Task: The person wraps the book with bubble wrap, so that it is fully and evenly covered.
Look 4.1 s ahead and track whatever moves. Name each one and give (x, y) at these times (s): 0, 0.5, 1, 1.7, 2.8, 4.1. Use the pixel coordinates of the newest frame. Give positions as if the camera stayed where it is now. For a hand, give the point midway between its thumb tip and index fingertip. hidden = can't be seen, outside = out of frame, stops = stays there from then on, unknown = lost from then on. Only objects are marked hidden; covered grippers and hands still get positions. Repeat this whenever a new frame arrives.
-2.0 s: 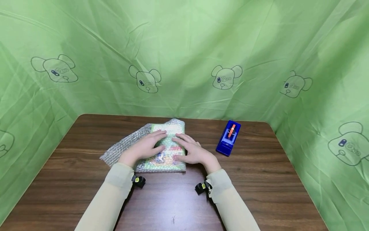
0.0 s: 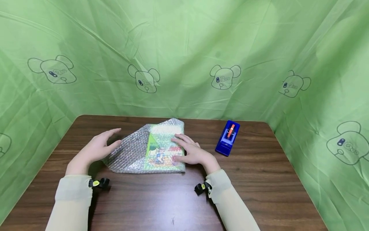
left hand: (118, 136) (115, 139) (116, 141) (117, 144) (114, 142) (116, 136)

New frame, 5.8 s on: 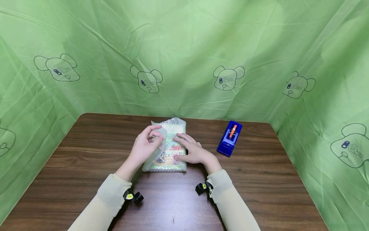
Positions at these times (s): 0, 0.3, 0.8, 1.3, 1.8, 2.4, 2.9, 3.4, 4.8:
left hand: (161, 133) (165, 137) (169, 142) (171, 145) (173, 147) (172, 153) (171, 153) (169, 151) (164, 154)

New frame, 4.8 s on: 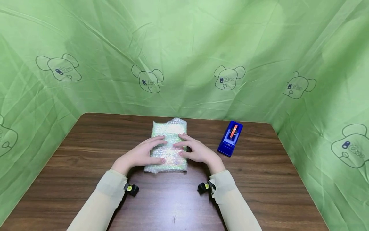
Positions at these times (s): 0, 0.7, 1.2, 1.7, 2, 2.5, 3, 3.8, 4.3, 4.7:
right hand: (175, 151) (176, 151) (181, 150) (198, 147) (214, 141) (232, 136) (233, 139) (230, 144) stops

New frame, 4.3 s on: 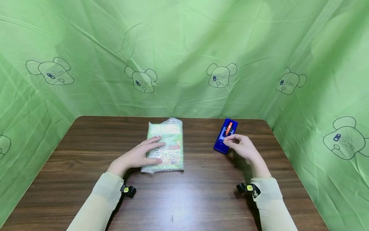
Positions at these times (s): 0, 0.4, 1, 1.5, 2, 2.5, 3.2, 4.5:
strip of clear tape: hidden hidden hidden (227, 136) (226, 138) (224, 142) (223, 145) (224, 147)
right hand: (224, 141) (224, 141) (225, 141) (226, 139) (225, 142) (224, 148) stops

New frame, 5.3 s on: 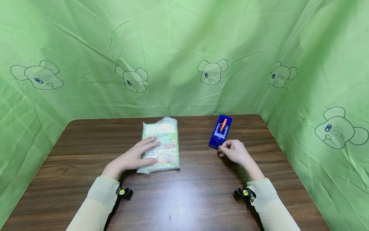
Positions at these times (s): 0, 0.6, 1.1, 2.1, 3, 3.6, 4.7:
strip of clear tape: (219, 148) (218, 150) (217, 149) (216, 148) (210, 149) (198, 146) (163, 134)
right hand: (220, 150) (219, 154) (218, 153) (215, 151) (211, 153) (198, 152) (163, 137)

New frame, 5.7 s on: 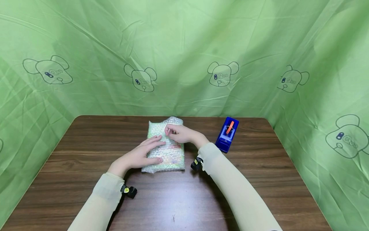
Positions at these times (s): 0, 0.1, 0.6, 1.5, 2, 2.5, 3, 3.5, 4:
right hand: (167, 136) (167, 136) (167, 136) (168, 136) (173, 133) (176, 133) (170, 134) (170, 135) unknown

